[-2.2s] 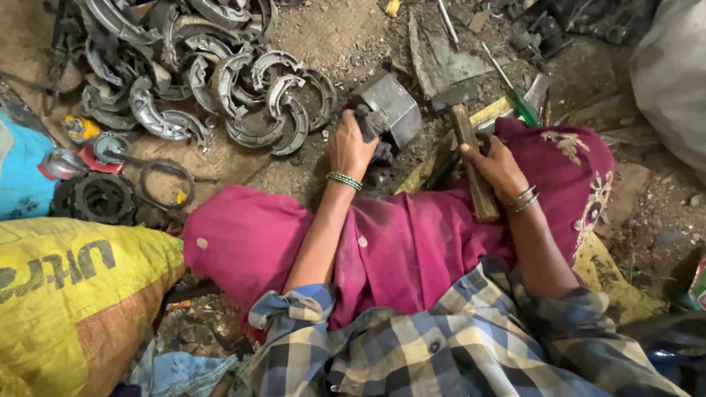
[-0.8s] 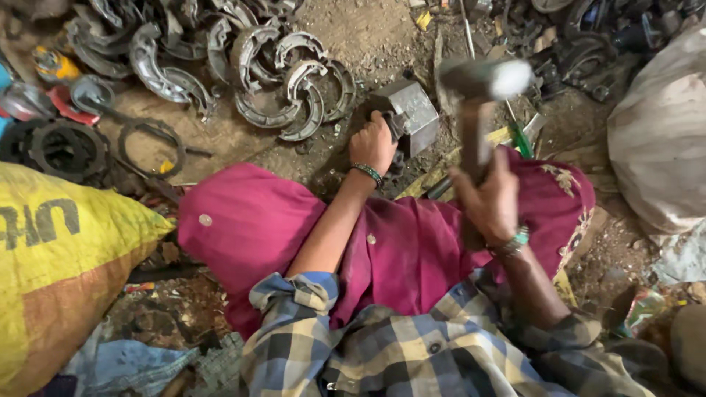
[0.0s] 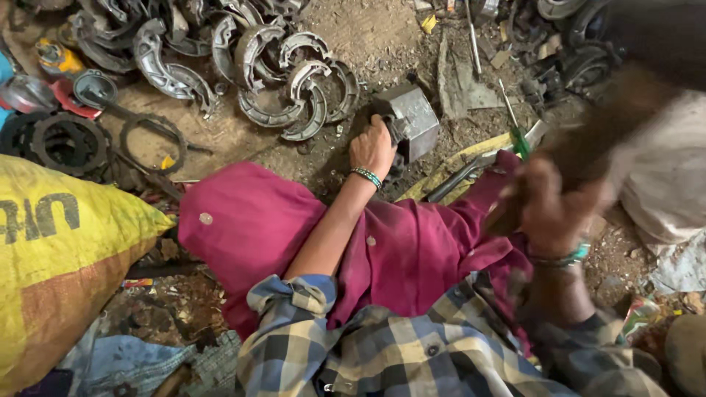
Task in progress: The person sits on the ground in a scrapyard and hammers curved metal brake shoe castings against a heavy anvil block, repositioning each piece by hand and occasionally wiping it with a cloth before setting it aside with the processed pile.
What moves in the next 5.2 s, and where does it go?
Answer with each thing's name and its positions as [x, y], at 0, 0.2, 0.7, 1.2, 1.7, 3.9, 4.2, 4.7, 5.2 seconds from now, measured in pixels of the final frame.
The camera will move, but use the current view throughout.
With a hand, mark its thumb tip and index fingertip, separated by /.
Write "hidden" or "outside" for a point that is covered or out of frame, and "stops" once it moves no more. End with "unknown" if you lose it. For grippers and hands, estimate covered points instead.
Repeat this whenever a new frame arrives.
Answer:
wooden-handled sledge hammer: [612, 116] [591, 116] [655, 151] [509, 107] [456, 150] [586, 110] [483, 132] [652, 175] [588, 111]
left hand: [396, 145]/[378, 124] [396, 145]/[379, 125] [393, 145]/[375, 125] [382, 141]/[368, 122] [396, 152]/[370, 116] [388, 135]/[377, 129] [382, 129]/[377, 128] [380, 136]/[375, 132] [377, 129]/[373, 129]
right hand: [534, 165]/[554, 149] [499, 167]/[523, 144] [587, 164]/[618, 142] [484, 158]/[502, 152] [444, 191]/[465, 187] [541, 160]/[556, 146] [463, 172]/[474, 137] [580, 189]/[576, 163] [545, 168]/[538, 164]

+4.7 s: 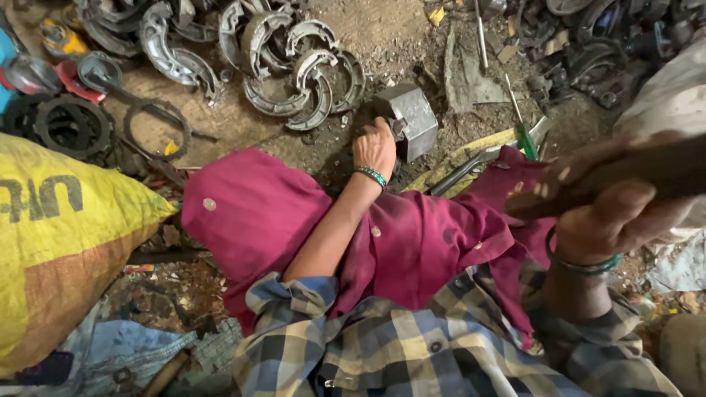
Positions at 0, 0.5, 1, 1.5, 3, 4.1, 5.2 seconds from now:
wooden-handled sledge hammer: [656, 171] [594, 107] [485, 108] [438, 132] [512, 146] [471, 125] [480, 141]
right hand: [584, 184]/[581, 158] [549, 164]/[542, 160] [473, 149]/[479, 154] [445, 166]/[457, 154] [487, 183]/[494, 165] [460, 152]/[473, 151] [458, 162]/[468, 156]

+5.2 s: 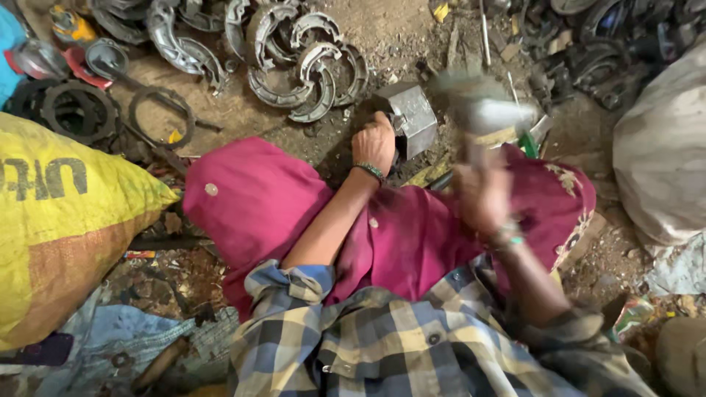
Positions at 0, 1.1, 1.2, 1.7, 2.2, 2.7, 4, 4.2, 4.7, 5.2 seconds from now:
wooden-handled sledge hammer: [481, 138] [650, 147] [631, 149] [607, 106] [457, 152] [443, 154] [482, 121] [611, 120] [477, 116] [458, 127]
left hand: [381, 121]/[378, 123] [384, 124]/[381, 127] [383, 125]/[381, 127] [384, 126]/[373, 118] [382, 143]/[376, 115] [386, 142]/[374, 122] [386, 128]/[382, 118] [391, 139]/[381, 123] [391, 135]/[380, 120] [386, 124]/[381, 116]
right hand: [459, 159]/[469, 152] [638, 183]/[596, 149] [544, 168]/[524, 145] [575, 148]/[567, 138] [456, 177]/[456, 178] [442, 178]/[445, 184] [476, 148]/[481, 152] [581, 168]/[567, 154] [478, 162]/[480, 166] [452, 150]/[462, 153]

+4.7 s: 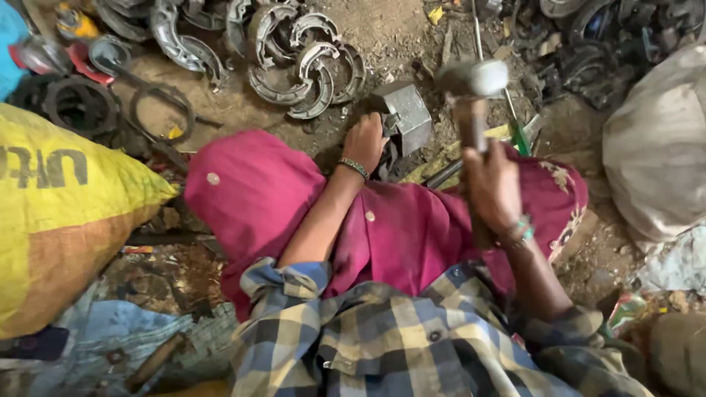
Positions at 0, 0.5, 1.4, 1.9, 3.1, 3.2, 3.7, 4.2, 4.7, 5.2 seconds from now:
wooden-handled sledge hammer: [471, 116] [453, 127] [613, 98] [490, 112] [484, 134] stops
dark grey rag: [389, 138] [384, 139] [387, 139] [388, 139] [381, 180] [379, 180] [375, 185] [350, 136] [387, 143] [401, 149]
small metal piece: hidden hidden hidden hidden [401, 133] [402, 136] [405, 147] [451, 125] [418, 140] [403, 150]
left hand: [388, 135]/[376, 121] [383, 125]/[377, 117] [388, 142]/[374, 126] [381, 125]/[377, 128] [377, 154]/[383, 137] [376, 157]/[382, 141] [378, 161]/[379, 144] [334, 105]/[325, 86] [384, 156]/[387, 108] [389, 175]/[389, 141]
right hand: [473, 160]/[475, 165] [447, 149]/[457, 152] [568, 133]/[565, 134] [482, 139]/[491, 144] [417, 148]/[421, 120] [408, 151]/[411, 121] [405, 152]/[405, 137] [456, 127]/[449, 110] [416, 148]/[414, 130] [409, 161]/[411, 138]

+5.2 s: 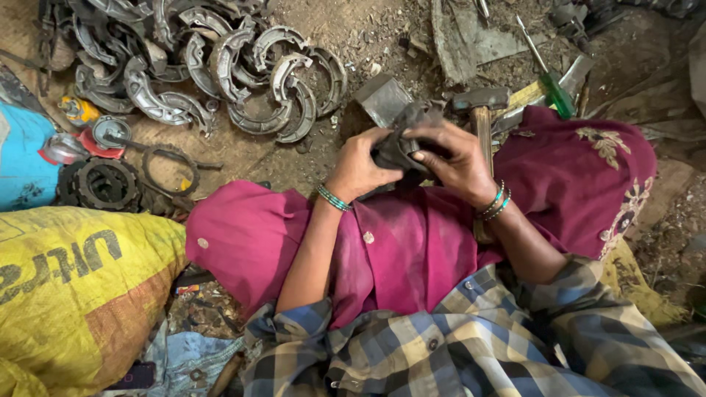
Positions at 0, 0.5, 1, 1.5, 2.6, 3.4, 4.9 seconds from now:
dark grey rag: [406, 143] [416, 167] [398, 191] [400, 164] [414, 130] [421, 131] [368, 153]
small metal piece: [409, 143] [421, 164] [374, 184] [384, 166] [415, 120] hidden hidden
left hand: [401, 172]/[395, 133] [406, 186]/[411, 136] [380, 198]/[394, 158] [381, 199]/[382, 146] [403, 154]/[400, 111] [435, 166]/[397, 104] [384, 144]/[356, 107]
right hand: [415, 157]/[411, 133] [430, 136]/[422, 117] [409, 193]/[393, 170] [434, 135]/[438, 119] [412, 153]/[429, 139] [418, 152]/[433, 104] [399, 164]/[399, 156]

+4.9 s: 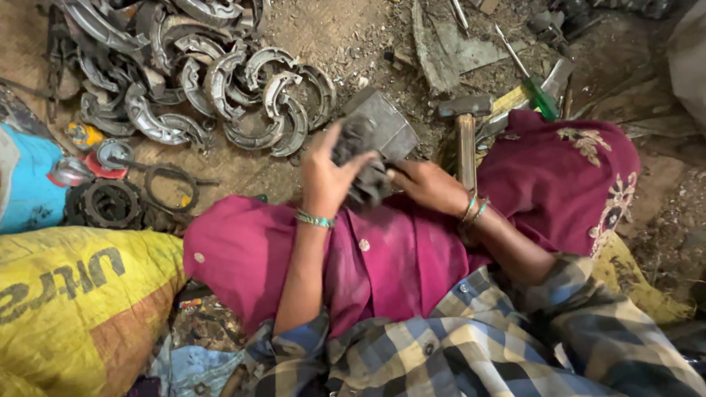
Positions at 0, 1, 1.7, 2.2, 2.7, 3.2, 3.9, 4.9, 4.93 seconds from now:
wooden-handled sledge hammer: [466, 138] [466, 145] [426, 146] [399, 147] [474, 119] [550, 110] [586, 149] [477, 125] [477, 125]
dark grey rag: [362, 163] [364, 155] [382, 140] [391, 131] [397, 127] [391, 127] [395, 127] [330, 121] [329, 122]
left hand: [375, 153]/[347, 119] [369, 155]/[346, 130] [387, 143]/[366, 120] [393, 135]/[375, 116] [401, 134]/[380, 118] [397, 135]/[377, 121] [402, 133]/[380, 125] [344, 130]/[313, 103] [343, 130]/[312, 103]
right hand: [393, 172]/[393, 165] [460, 151]/[466, 136] [444, 173]/[466, 134] [427, 170]/[440, 139] [463, 151]/[469, 133] [529, 143]/[565, 112] [560, 143]/[573, 113] [416, 135]/[412, 116] [410, 135]/[408, 115]

